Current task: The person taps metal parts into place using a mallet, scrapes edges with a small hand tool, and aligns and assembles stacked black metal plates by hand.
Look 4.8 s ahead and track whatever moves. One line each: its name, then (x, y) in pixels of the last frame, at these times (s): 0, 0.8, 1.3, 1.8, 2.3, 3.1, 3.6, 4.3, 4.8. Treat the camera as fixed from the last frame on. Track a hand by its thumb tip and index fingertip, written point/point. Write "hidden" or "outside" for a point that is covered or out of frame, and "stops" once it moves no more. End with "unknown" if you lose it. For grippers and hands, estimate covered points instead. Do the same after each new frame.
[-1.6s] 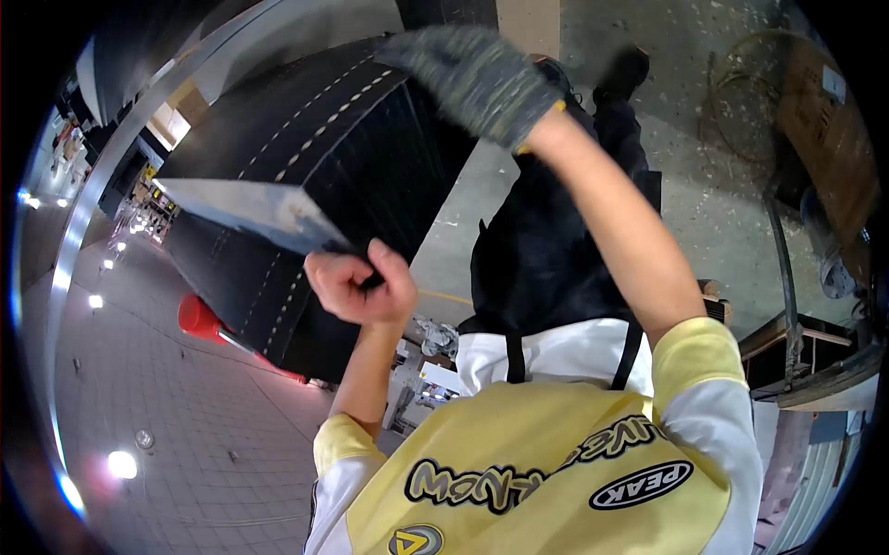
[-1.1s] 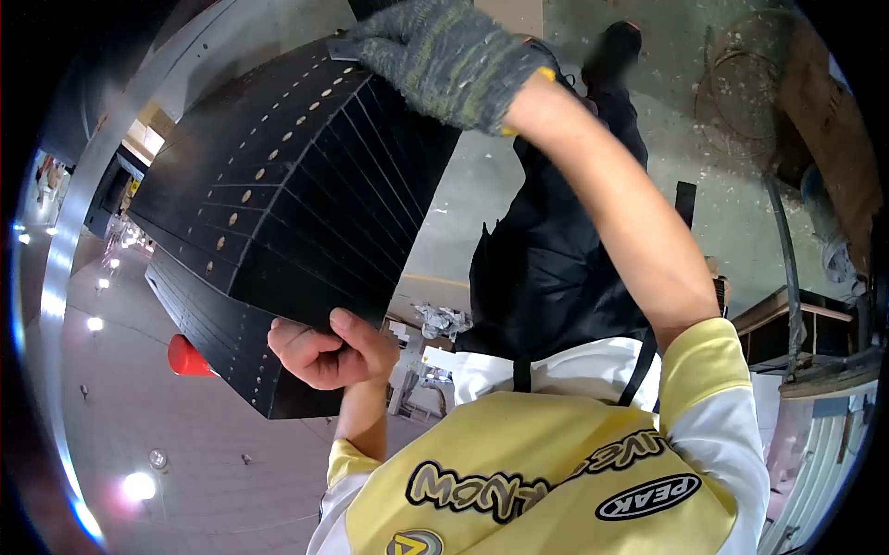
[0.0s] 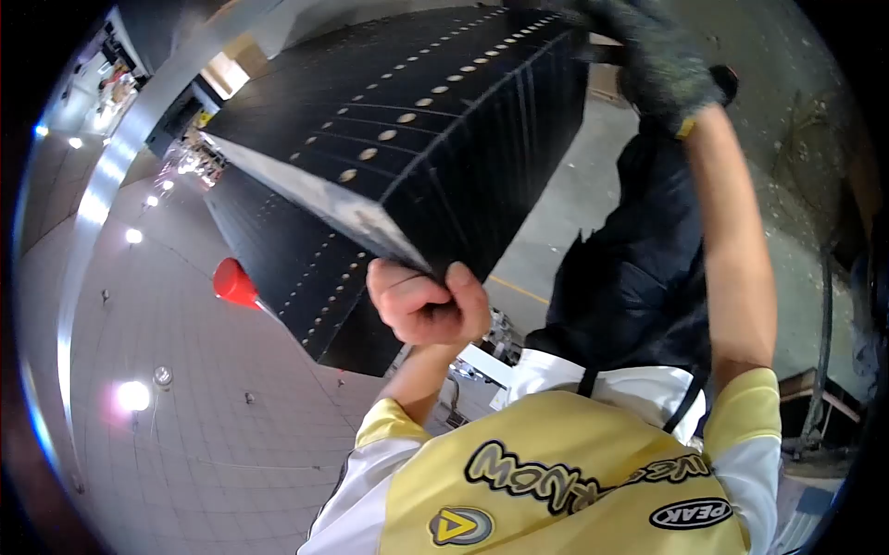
small flat metal scraper: (600, 54) (253, 121) (316, 298) (372, 50) (384, 140) (602, 42) (713, 121) (778, 199) (734, 135)
left hand: (457, 258)/(438, 292) (444, 256)/(426, 293) (448, 256)/(434, 289) (452, 253)/(439, 293) (452, 255)/(439, 296) (445, 264)/(431, 297) (448, 258)/(434, 297) (417, 256)/(414, 173) (433, 208)/(403, 194)
right hand: outside (449, 97)/(392, 58) (460, 294)/(373, 236) (535, 276)/(475, 225) (526, 205)/(470, 153) (612, 37)/(607, 30) (627, 29)/(593, 20) (774, 199)/(765, 202) (737, 146)/(735, 142)

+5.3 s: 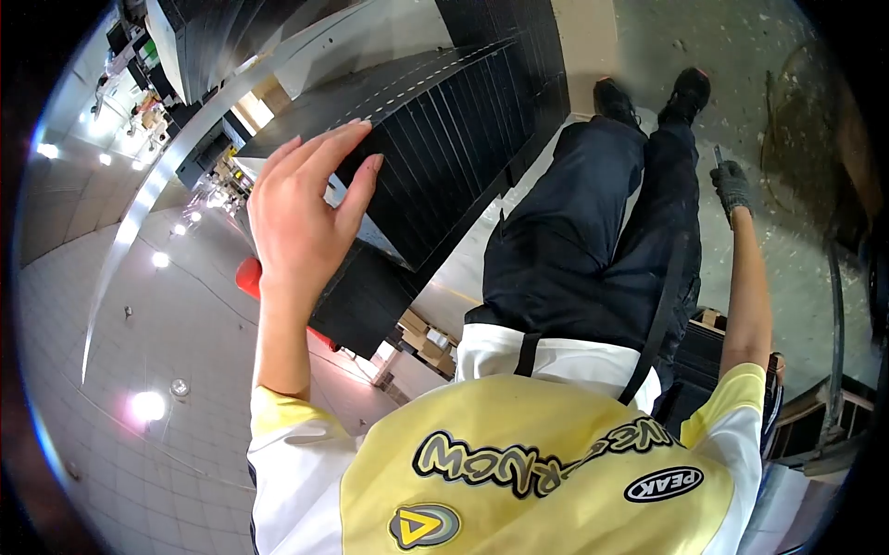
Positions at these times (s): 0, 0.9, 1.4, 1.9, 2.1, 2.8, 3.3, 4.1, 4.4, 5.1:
small flat metal scraper: (718, 155) (716, 152) (698, 147) (708, 152) (708, 155) (705, 138) (672, 97) hidden hidden hidden
left hand: (370, 159)/(361, 128) (501, 73)/(501, 38) (513, 68)/(524, 37) (503, 62)/(521, 36) (501, 60)/(518, 35) (467, 82)/(491, 44) (459, 96)/(478, 56) (311, 137)/(308, 76) (352, 157)/(354, 111) (347, 167)/(354, 126)
right hand: (716, 165)/(716, 171) (714, 159)/(711, 167) (701, 155)/(705, 152) (707, 160)/(706, 165) (708, 164)/(706, 170) (707, 148)/(708, 150) (668, 110)/(675, 104) (535, 42)/(536, 33) (530, 51)/(523, 36) (529, 42)/(523, 27)

